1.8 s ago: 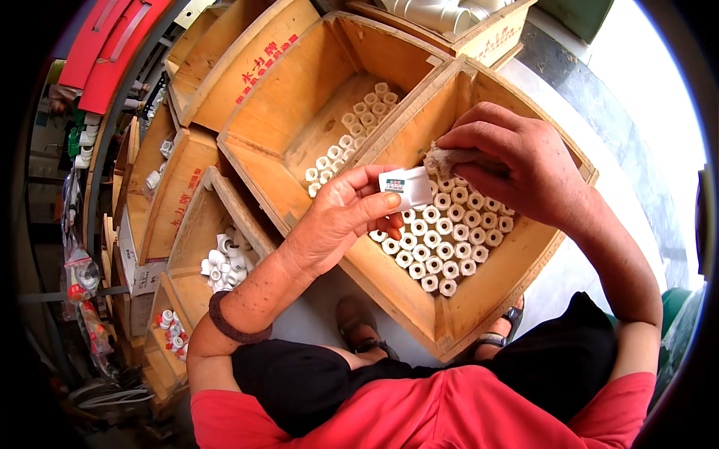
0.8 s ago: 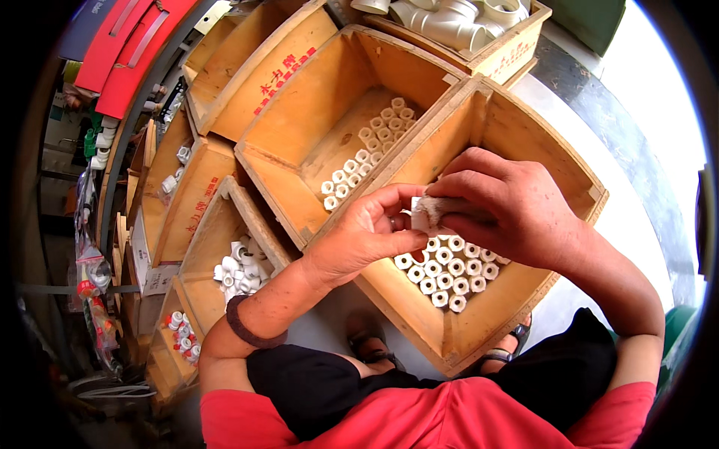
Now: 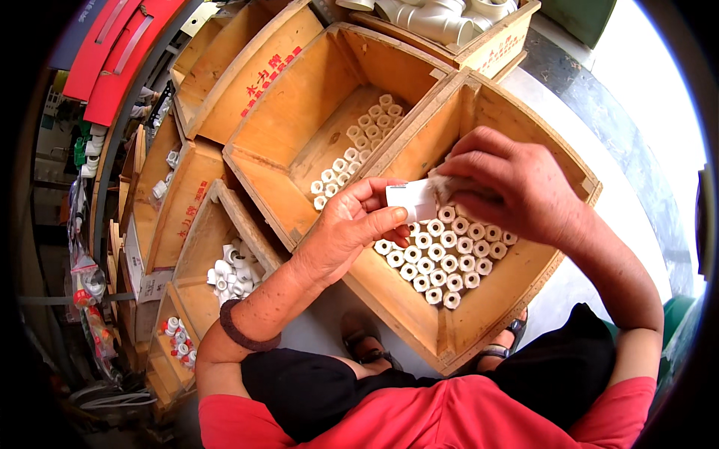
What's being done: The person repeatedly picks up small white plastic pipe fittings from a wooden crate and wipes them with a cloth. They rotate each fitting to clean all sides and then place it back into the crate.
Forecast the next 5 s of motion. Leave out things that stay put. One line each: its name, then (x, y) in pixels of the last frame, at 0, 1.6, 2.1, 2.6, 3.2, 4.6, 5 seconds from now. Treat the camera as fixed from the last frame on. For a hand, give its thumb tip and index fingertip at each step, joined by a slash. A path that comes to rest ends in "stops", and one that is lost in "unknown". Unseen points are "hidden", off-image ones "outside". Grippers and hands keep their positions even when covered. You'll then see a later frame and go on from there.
rolled grey cleaning cloth: (455, 186) (471, 161) (442, 197) (438, 190) (472, 159) (446, 186) (469, 163)
right hand: (464, 196)/(454, 170) (476, 179)/(469, 152) (444, 213)/(439, 182) (452, 199)/(443, 166) (475, 178)/(468, 152) (452, 200)/(447, 169) (471, 179)/(468, 156)

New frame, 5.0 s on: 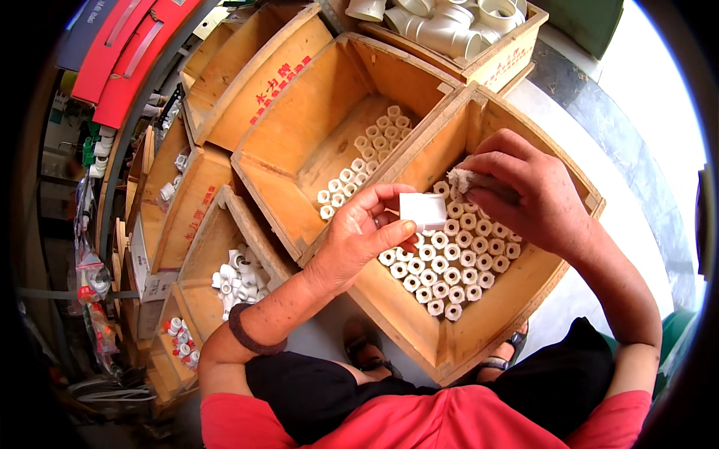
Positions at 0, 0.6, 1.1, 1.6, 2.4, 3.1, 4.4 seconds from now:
white plastic pipe fitting: (422, 211) (425, 208) (424, 210) (429, 215) (437, 226) (426, 211) (434, 222)
rolled grey cleaning cloth: (473, 181) (461, 201) (459, 203) (451, 210) (460, 211) (475, 203) (459, 209)
left hand: (410, 226)/(412, 192) (418, 227)/(419, 190) (415, 224)/(418, 194) (424, 231)/(427, 192) (428, 244)/(430, 198) (416, 224)/(417, 197) (428, 241)/(429, 197)
right hand: (474, 197)/(472, 174) (463, 214)/(460, 187) (464, 217)/(458, 189) (451, 226)/(449, 196) (460, 228)/(460, 201) (477, 216)/(475, 191) (467, 227)/(457, 194)

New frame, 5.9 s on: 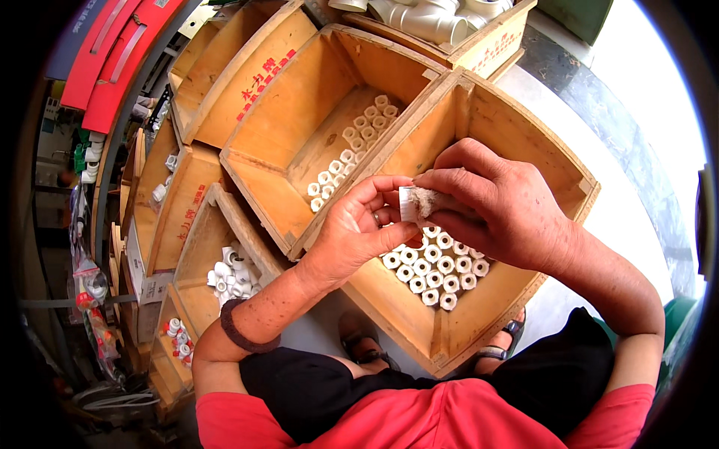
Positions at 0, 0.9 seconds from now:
rolled grey cleaning cloth: (436, 201) (454, 185)
left hand: (411, 227)/(411, 182) (401, 217)/(403, 183)
right hand: (437, 221)/(432, 184) (461, 198)/(447, 170)

